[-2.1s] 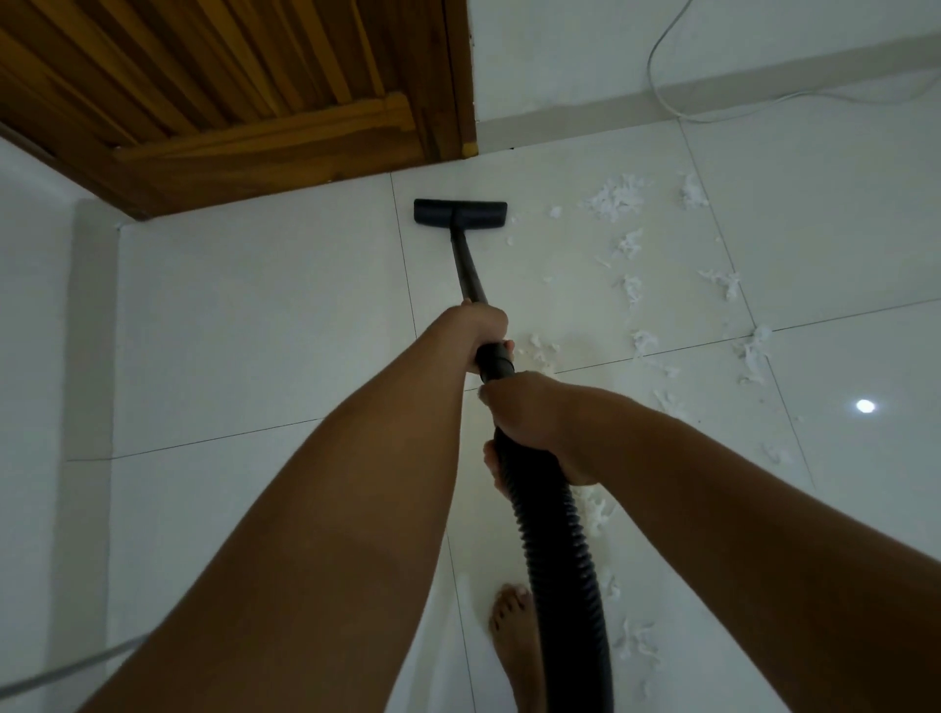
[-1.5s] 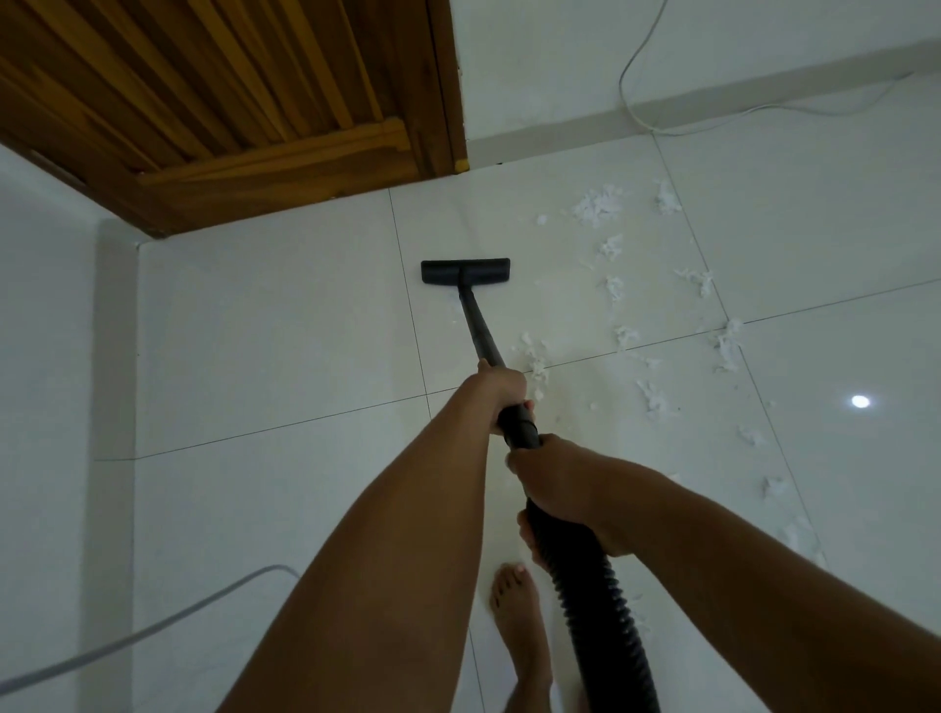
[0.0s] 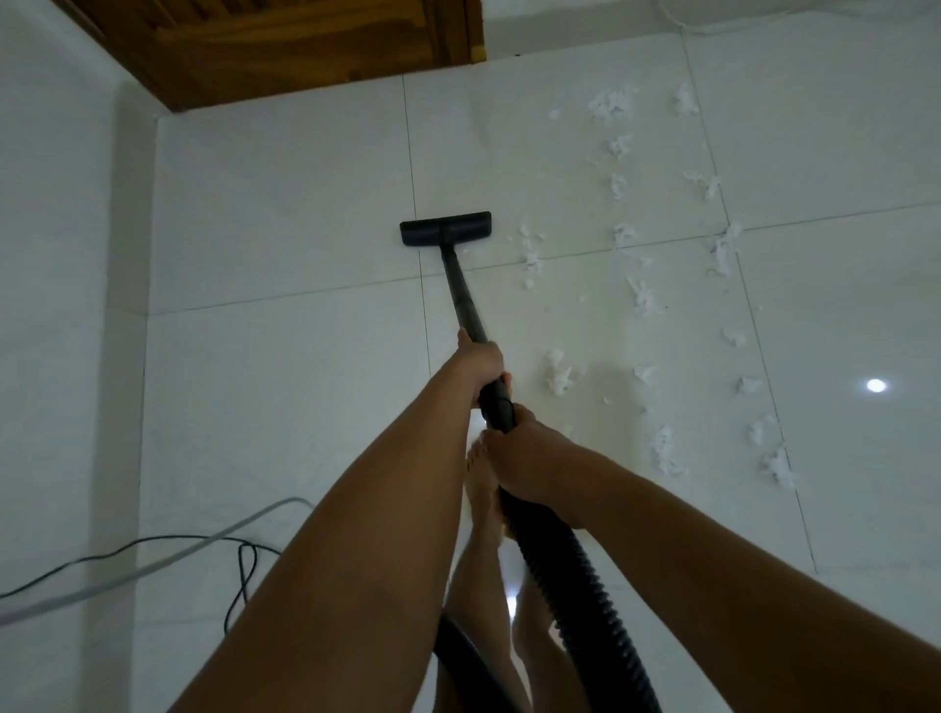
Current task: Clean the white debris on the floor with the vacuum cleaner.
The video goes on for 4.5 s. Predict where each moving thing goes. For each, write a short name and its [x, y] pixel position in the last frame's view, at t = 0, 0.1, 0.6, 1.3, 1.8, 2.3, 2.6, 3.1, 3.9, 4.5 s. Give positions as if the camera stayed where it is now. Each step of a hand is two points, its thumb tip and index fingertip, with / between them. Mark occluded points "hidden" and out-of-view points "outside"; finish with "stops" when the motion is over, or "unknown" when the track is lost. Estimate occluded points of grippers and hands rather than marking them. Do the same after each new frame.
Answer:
black vacuum wand with floor nozzle and hose: [475, 331] [477, 356] [464, 434] [459, 539] [491, 637] outside outside outside outside outside
left hand: [490, 348]/[462, 330] [492, 365]/[463, 349] [475, 436]/[465, 415] [470, 532]/[452, 499] [503, 629]/[476, 583] [537, 711]/[509, 660] outside outside outside outside
right hand: [493, 437]/[496, 406] [494, 468]/[498, 442] [457, 563]/[461, 528] [465, 694]/[466, 643] outside outside outside outside outside outside

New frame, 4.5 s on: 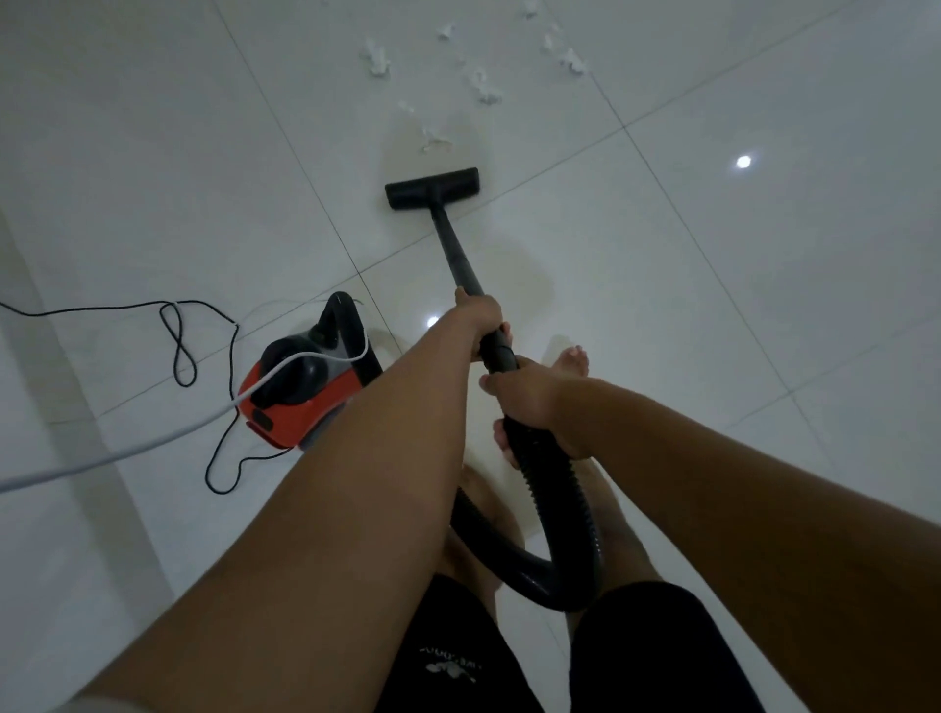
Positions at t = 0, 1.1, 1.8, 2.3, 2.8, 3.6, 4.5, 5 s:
black vacuum wand with floor nozzle and hose: [472, 290] [496, 231] [480, 127] [475, 114] [462, 92] [488, 89] outside outside
left hand: [488, 308]/[469, 292] [510, 246]/[481, 239] [493, 146]/[462, 146] [489, 132]/[461, 134] [478, 118]/[452, 118] [502, 113]/[468, 116] [423, 11]/[393, 23] outside
right hand: [488, 386]/[487, 382] [527, 312]/[534, 302] [518, 184]/[518, 183] [517, 168]/[515, 171] [502, 144]/[501, 146] [537, 137]/[531, 142] [443, 18]/[439, 8] outside

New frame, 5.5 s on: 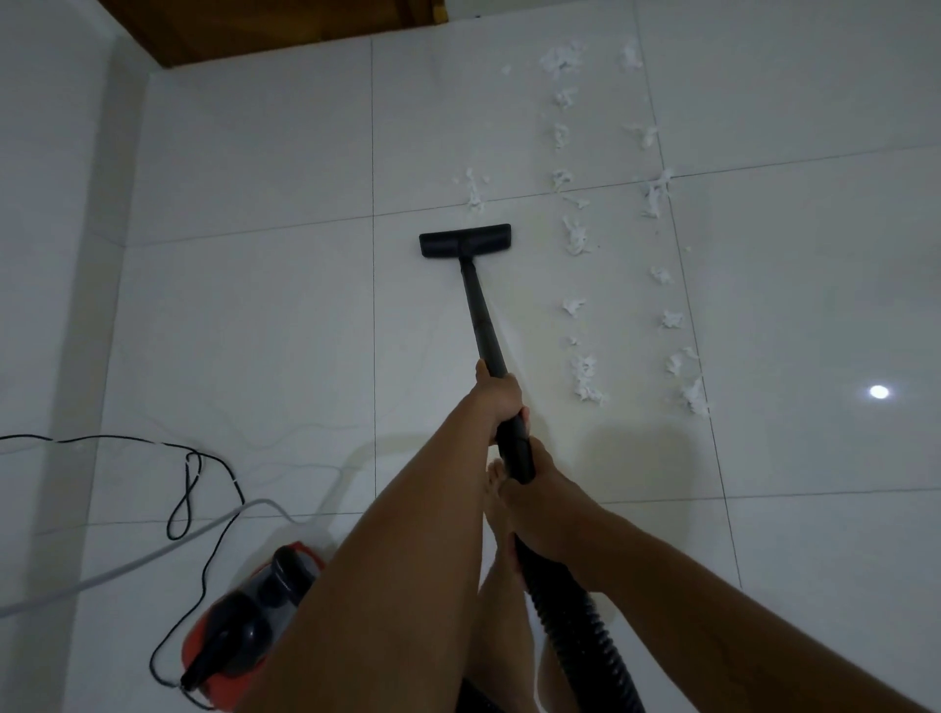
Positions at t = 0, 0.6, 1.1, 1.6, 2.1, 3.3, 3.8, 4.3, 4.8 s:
black vacuum wand with floor nozzle and hose: [494, 368] [464, 260] [471, 257] [485, 296] [477, 210] [468, 59] [466, 23] [472, 7] outside
red and black vacuum canister: [247, 629] hidden hidden [257, 529] hidden hidden hidden hidden hidden
left hand: [509, 379]/[484, 360] [478, 278]/[458, 266] [485, 276]/[467, 265] [499, 310]/[476, 297] [490, 231]/[467, 220] [481, 87]/[470, 88] [478, 49]/[463, 50] [484, 34]/[470, 35] [472, 29]/[460, 36]
right hand: [504, 479]/[508, 431] [462, 343]/[478, 302] [470, 342]/[483, 304] [486, 389]/[498, 347] [472, 279]/[486, 254] [459, 94]/[472, 90] [458, 49]/[474, 48] [463, 36]/[476, 35] [447, 14]/[466, 19]

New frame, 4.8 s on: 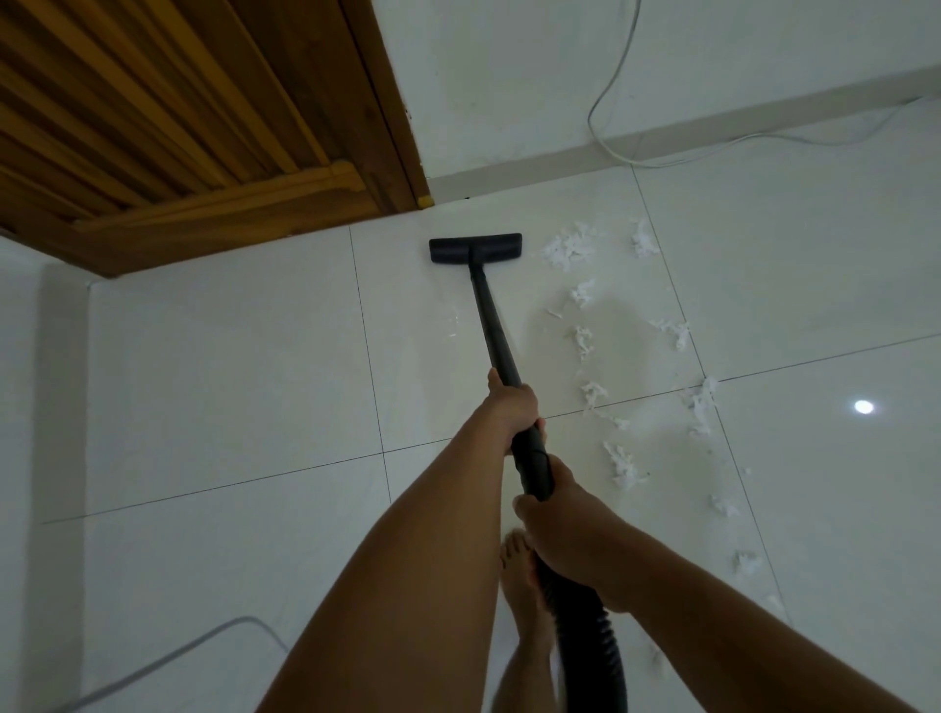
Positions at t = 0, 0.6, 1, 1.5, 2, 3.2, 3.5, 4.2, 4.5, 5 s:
black vacuum wand with floor nozzle and hose: [509, 378] [498, 353] [533, 439] [628, 660] outside outside outside outside outside outside
left hand: [522, 389]/[498, 369] [511, 370]/[498, 355] [542, 455]/[532, 432] [628, 649]/[600, 603] outside outside outside outside outside outside
right hand: [528, 497]/[536, 450] [515, 464]/[521, 429] [564, 594]/[559, 535] outside outside outside outside outside outside outside

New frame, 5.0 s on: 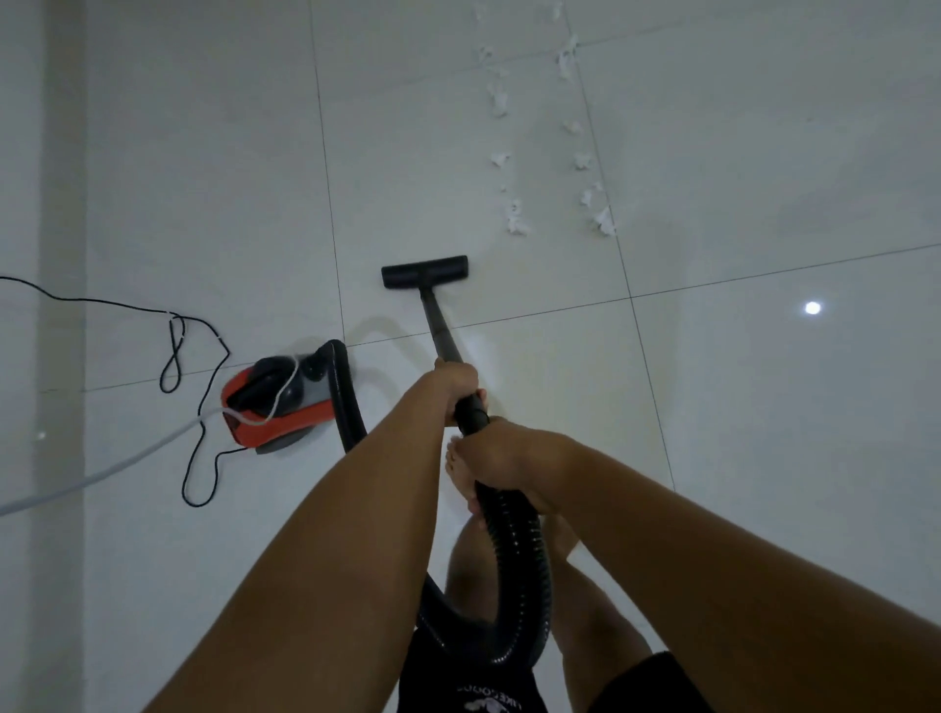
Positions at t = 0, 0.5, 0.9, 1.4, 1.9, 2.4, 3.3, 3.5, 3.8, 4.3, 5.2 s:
black vacuum wand with floor nozzle and hose: [448, 354] [483, 372] [537, 362] [544, 382] [514, 412] [513, 435] [515, 429] [513, 428] [516, 419] [518, 413] [522, 398]
left hand: [467, 377]/[456, 363] [497, 388]/[477, 372] [546, 381]/[530, 366] [552, 394]/[532, 372] [524, 417]/[508, 392] [525, 440]/[515, 417] [526, 434]/[505, 407] [523, 433]/[502, 407] [526, 424]/[508, 398] [529, 420]/[514, 397] [535, 408]/[514, 382]
right hand: [462, 459]/[459, 454] [509, 478]/[508, 457] [555, 464]/[554, 450] [546, 486]/[552, 448] [489, 526]/[502, 478] [495, 547]/[500, 511] [506, 527]/[507, 505] [502, 527]/[521, 489] [504, 521]/[521, 482] [514, 504]/[524, 480] [516, 498]/[529, 462]

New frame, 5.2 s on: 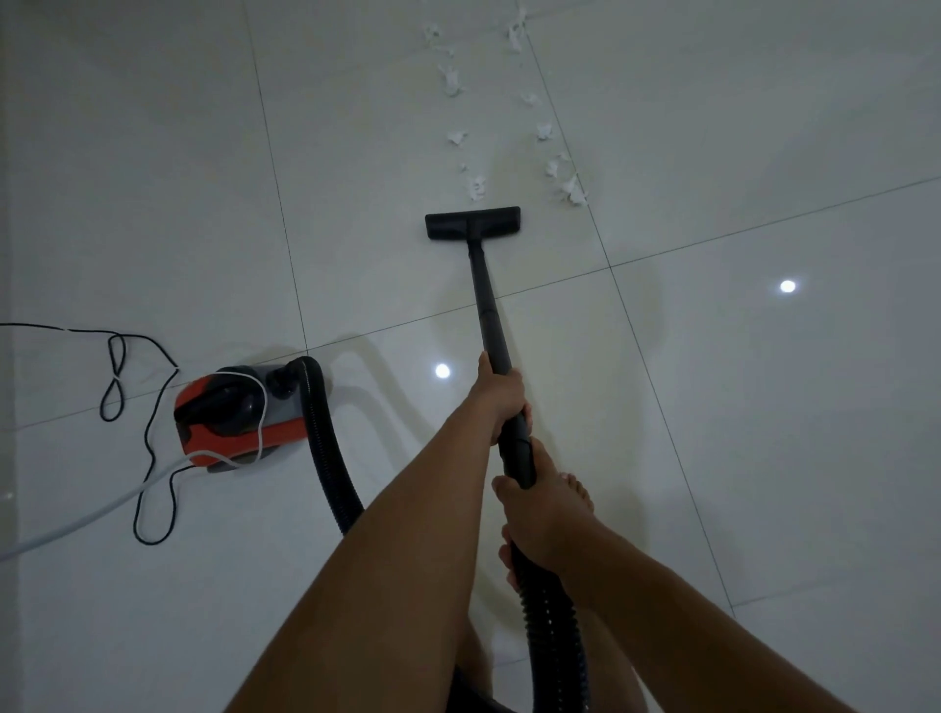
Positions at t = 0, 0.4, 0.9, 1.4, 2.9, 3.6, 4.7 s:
black vacuum wand with floor nozzle and hose: [498, 363] [510, 318] [510, 346] [502, 359] [499, 255] [493, 259] [480, 205]
red and black vacuum canister: [243, 416] [252, 410] [252, 412] [251, 414] [254, 400] stops
left hand: [516, 377]/[489, 353] [523, 329]/[496, 312] [521, 351]/[493, 332] [511, 365]/[486, 344] [511, 267]/[484, 255] [503, 270]/[483, 259] [493, 218]/[469, 207]
right hand: [499, 477]/[513, 435] [518, 419]/[529, 380] [518, 444]/[539, 402] [509, 456]/[523, 417] [512, 336]/[519, 312] [501, 338]/[506, 314] [484, 272]/[496, 251]

